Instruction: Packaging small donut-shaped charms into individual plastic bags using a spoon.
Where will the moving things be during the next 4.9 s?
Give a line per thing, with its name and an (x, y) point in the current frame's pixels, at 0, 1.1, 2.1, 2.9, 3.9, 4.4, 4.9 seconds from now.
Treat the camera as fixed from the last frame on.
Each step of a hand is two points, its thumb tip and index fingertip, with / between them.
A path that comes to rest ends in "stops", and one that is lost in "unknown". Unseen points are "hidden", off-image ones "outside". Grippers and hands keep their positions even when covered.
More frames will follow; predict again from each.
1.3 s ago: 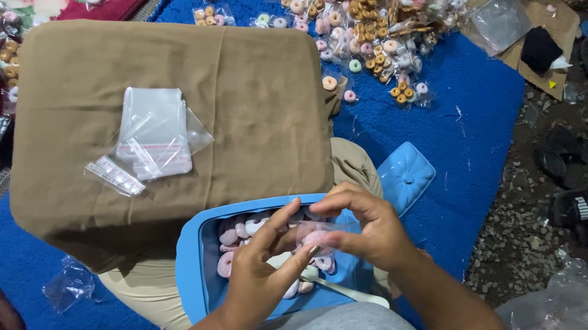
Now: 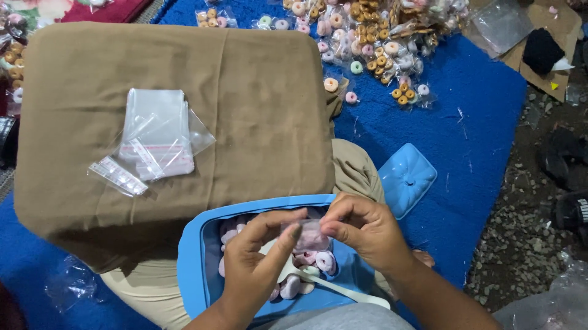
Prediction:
clear bag with pink donut charm: (310, 235) (254, 7) (254, 7) hidden hidden hidden hidden
empty small clear plastic bag: (194, 134) (194, 134) (304, 218) (290, 215) (199, 191) (207, 193) (213, 189)
white plastic spoon: (322, 281) (322, 281) (322, 281) (322, 281) (291, 234) (298, 226) (319, 243)
left hand: (298, 232)/(300, 215) (168, 201)/(165, 185) (290, 215)/(290, 203) (281, 218)/(276, 214) (208, 198)/(188, 181) (218, 201)/(198, 185) (232, 204)/(212, 175)
right hand: (326, 227)/(325, 225) (346, 96)/(339, 77) (305, 235)/(297, 206) (304, 225)/(300, 201) (336, 241)/(329, 230) (343, 236)/(337, 236) (387, 255)/(364, 252)

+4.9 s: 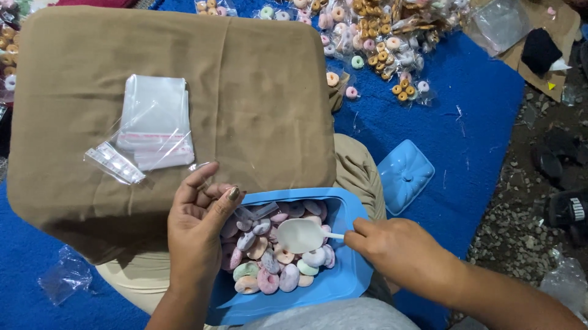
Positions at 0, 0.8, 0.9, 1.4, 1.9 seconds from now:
empty small clear plastic bag: (217, 180) (258, 204) (258, 205) (254, 201) (244, 188)
white plastic spoon: (323, 236) (333, 231) (335, 228) (346, 217) (356, 203)
pale lavender donut charm: (313, 256) (311, 251) (310, 252) (312, 250) (300, 229)
left hand: (235, 196)/(215, 166) (243, 196)/(232, 192) (243, 196)/(230, 190) (240, 195)/(232, 190) (247, 196)/(239, 199)
right hand: (388, 250)/(365, 247) (375, 230)/(358, 225) (375, 220)/(351, 214) (382, 195)/(369, 196) (411, 182)/(391, 190)

